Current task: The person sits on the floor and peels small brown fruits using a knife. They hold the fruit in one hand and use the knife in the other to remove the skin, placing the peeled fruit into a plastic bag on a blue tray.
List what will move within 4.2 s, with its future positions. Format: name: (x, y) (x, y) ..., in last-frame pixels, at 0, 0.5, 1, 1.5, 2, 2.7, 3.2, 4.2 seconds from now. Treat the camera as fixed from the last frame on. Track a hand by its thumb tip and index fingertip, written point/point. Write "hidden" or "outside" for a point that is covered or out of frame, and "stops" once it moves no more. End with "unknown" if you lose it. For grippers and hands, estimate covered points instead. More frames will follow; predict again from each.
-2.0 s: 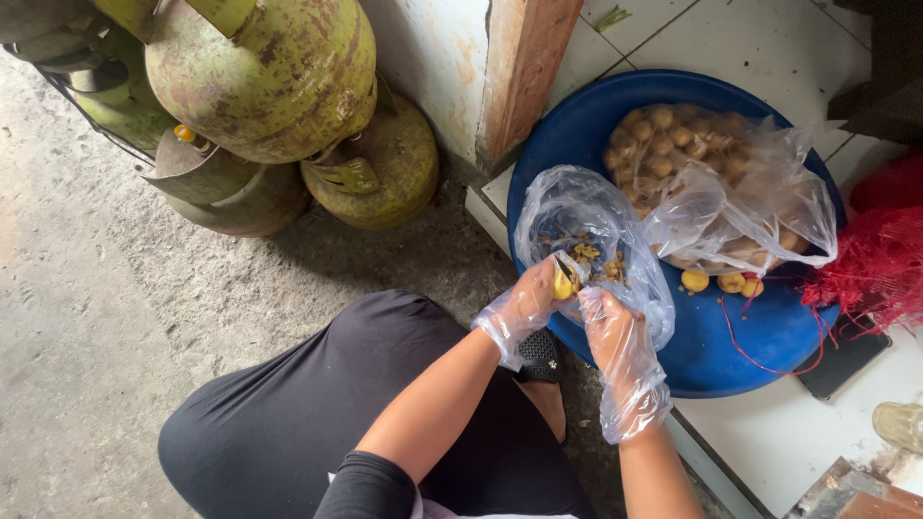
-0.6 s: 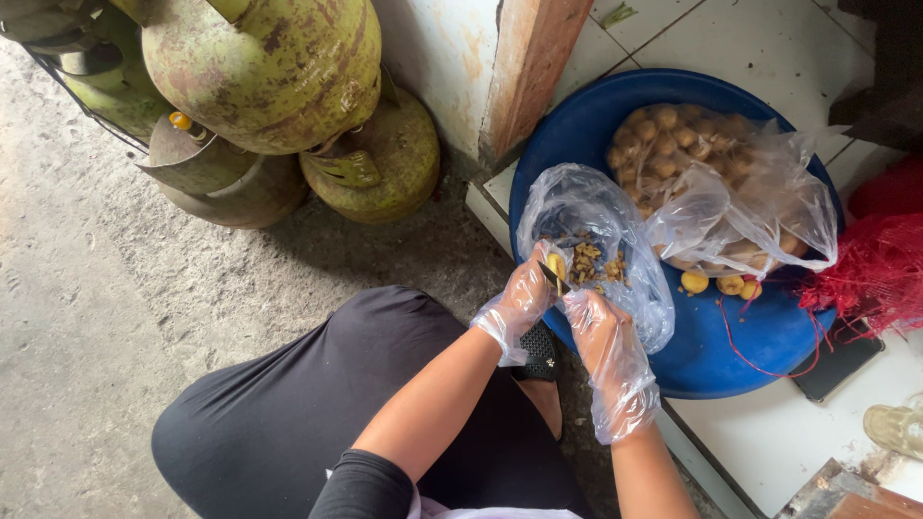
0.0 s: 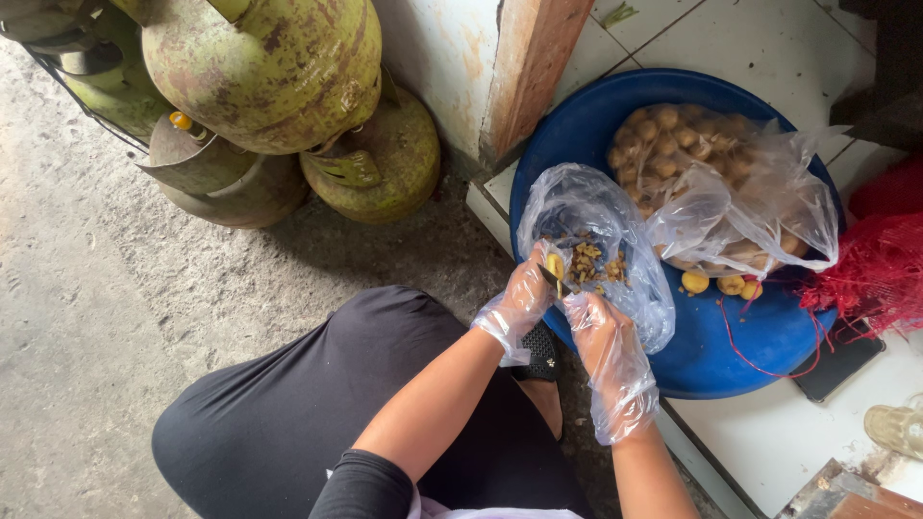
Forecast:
small partly peeled yellow-brown fruit: (554, 265) (555, 266) (560, 276) (569, 286) (548, 260) (573, 276) (556, 303) (531, 265)
small paring knife: (562, 287) (564, 288) (567, 285) (585, 284) (600, 288) (607, 302) (588, 355) (601, 276)
left hand: (535, 246)/(559, 263) (538, 246)/(563, 260) (548, 258)/(561, 268) (562, 268)/(573, 277) (528, 236)/(552, 247) (545, 250)/(577, 261) (541, 265)/(569, 290) (506, 235)/(537, 245)
right hand: (571, 303)/(573, 300) (572, 300)/(579, 301) (574, 293)/(580, 298) (590, 273)/(591, 294) (608, 279)/(597, 304) (613, 302)/(599, 326) (589, 333)/(577, 353) (608, 266)/(595, 292)

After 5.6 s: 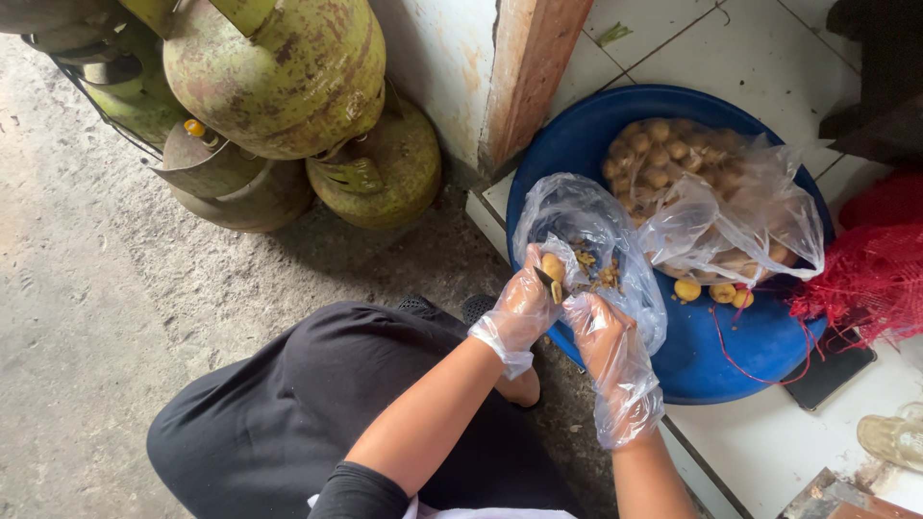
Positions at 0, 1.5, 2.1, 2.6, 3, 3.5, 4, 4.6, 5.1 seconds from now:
small partly peeled yellow-brown fruit: (552, 268) (557, 279) (556, 273) (559, 271) (565, 286) (556, 271) (553, 273) stops
small paring knife: (558, 293) (599, 287) (557, 292) (559, 288) (576, 277) (563, 289) (559, 290) (574, 279) (567, 288)
left hand: (534, 247)/(560, 255) (535, 252)/(561, 257) (532, 251)/(561, 255) (540, 253)/(562, 257) (556, 264)/(571, 267) (536, 253)/(560, 258) stops
right hand: (571, 304)/(574, 304) (611, 289)/(601, 305) (566, 306)/(573, 306) (569, 306)/(576, 303) (582, 290)/(581, 298) (568, 302)/(572, 302) (565, 305)/(568, 305) (580, 292)/(583, 293) (576, 301)/(577, 300)

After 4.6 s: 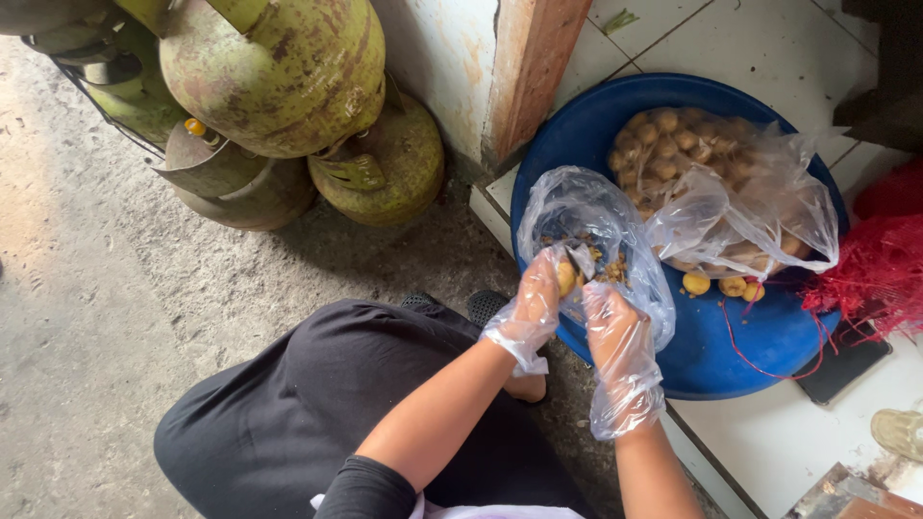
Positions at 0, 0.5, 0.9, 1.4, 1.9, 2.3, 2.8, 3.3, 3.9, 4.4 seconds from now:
small partly peeled yellow-brown fruit: (565, 277) (565, 272) (566, 275) (550, 265) (566, 264) (571, 262) (571, 262) (569, 270) (564, 265) (577, 278)
small paring knife: (581, 274) (574, 282) (583, 279) (617, 289) (578, 283) (581, 280) (577, 281) (587, 280) (573, 287) (598, 272)
right hand: (587, 287)/(591, 288) (583, 296)/(585, 295) (585, 285)/(587, 298) (620, 280)/(610, 306) (587, 297)/(587, 293) (589, 297)/(592, 293) (585, 298)/(589, 296) (596, 292)/(600, 292) (584, 306)/(585, 298) (603, 282)/(602, 288)

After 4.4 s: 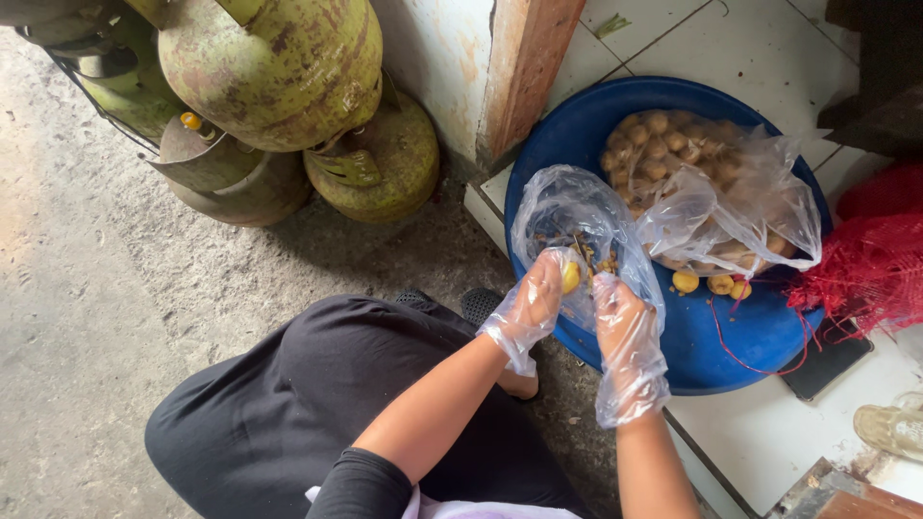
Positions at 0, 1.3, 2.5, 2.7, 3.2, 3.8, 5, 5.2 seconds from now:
small partly peeled yellow-brown fruit: (570, 275) (557, 269) (552, 259) (554, 260) (554, 261) (565, 272) (567, 278) (561, 268)
small paring knife: (590, 270) (565, 286) (559, 287) (557, 286) (557, 283) (584, 270) (590, 274) (611, 275)
left hand: (551, 259)/(570, 262) (544, 245)/(561, 265) (531, 242)/(558, 253) (532, 243)/(559, 253) (536, 245)/(561, 257) (547, 250)/(570, 257) (553, 254)/(574, 262) (543, 246)/(570, 258)
right hand: (595, 279)/(594, 285) (577, 300)/(579, 297) (571, 300)/(572, 300) (570, 299)/(571, 297) (569, 299)/(571, 297) (587, 281)/(589, 294) (596, 280)/(594, 305) (625, 278)/(602, 305)

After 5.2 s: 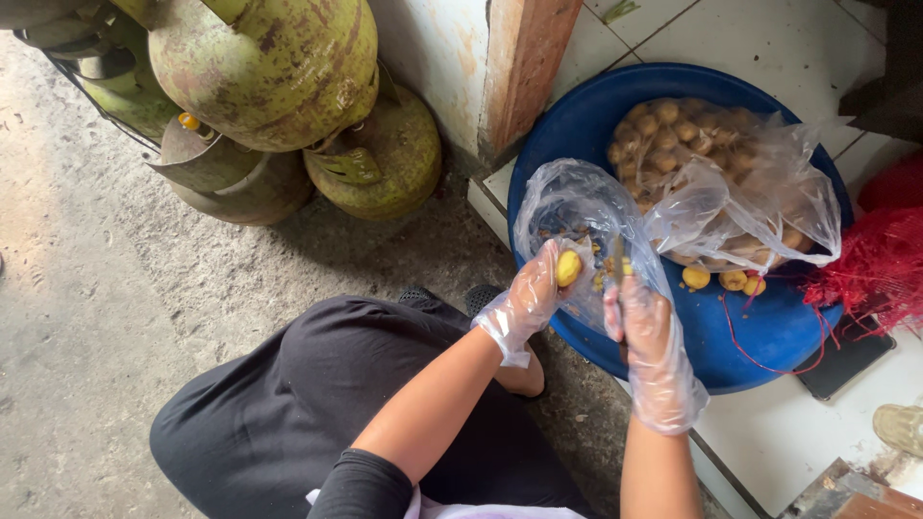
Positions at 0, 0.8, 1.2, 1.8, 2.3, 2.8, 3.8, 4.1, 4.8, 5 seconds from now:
small paring knife: (619, 274) (565, 282) (587, 273) (590, 274) (576, 280) (574, 282) (601, 276) (578, 281) (562, 278) (560, 280)
right hand: (633, 276)/(610, 304) (577, 299)/(577, 294) (592, 283)/(597, 293) (595, 288)/(603, 302) (589, 296)/(596, 296) (586, 297)/(592, 300) (612, 282)/(592, 307) (582, 289)/(583, 299) (573, 295)/(582, 295) (569, 298)/(578, 297)

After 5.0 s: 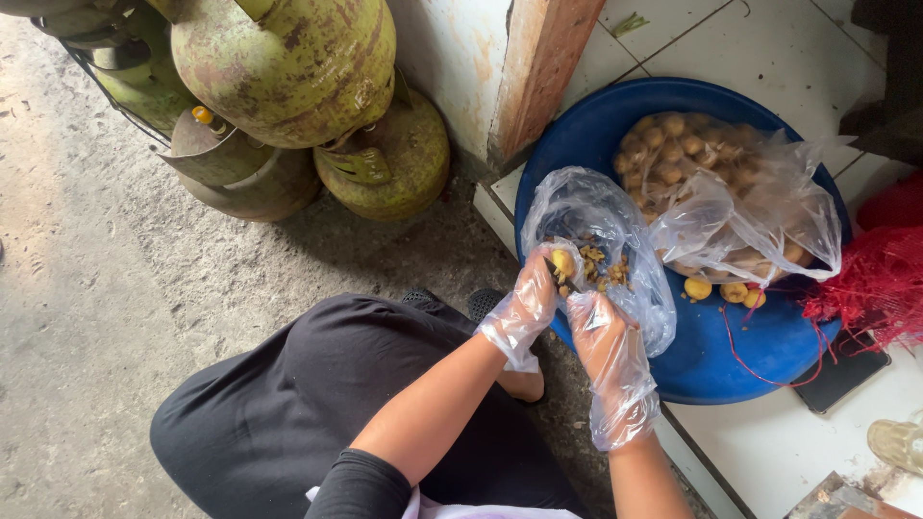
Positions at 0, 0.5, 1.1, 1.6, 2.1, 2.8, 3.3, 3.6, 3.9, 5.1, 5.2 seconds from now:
small paring knife: (564, 284) (567, 283) (574, 275) (610, 284) (567, 281) (595, 281) (571, 285) (571, 284) (570, 282) (614, 297) (606, 273)
left hand: (542, 253)/(564, 260) (547, 257)/(560, 258) (557, 254)/(564, 260) (560, 254)/(583, 256) (539, 250)/(565, 254) stops
right hand: (573, 302)/(582, 301) (577, 298)/(582, 301) (584, 290)/(587, 294) (619, 287)/(604, 312) (578, 295)/(582, 296) (596, 290)/(596, 292) (579, 300)/(583, 306) (579, 300)/(583, 303) (579, 298)/(581, 303) (614, 279)/(598, 304) (614, 281)/(600, 307)

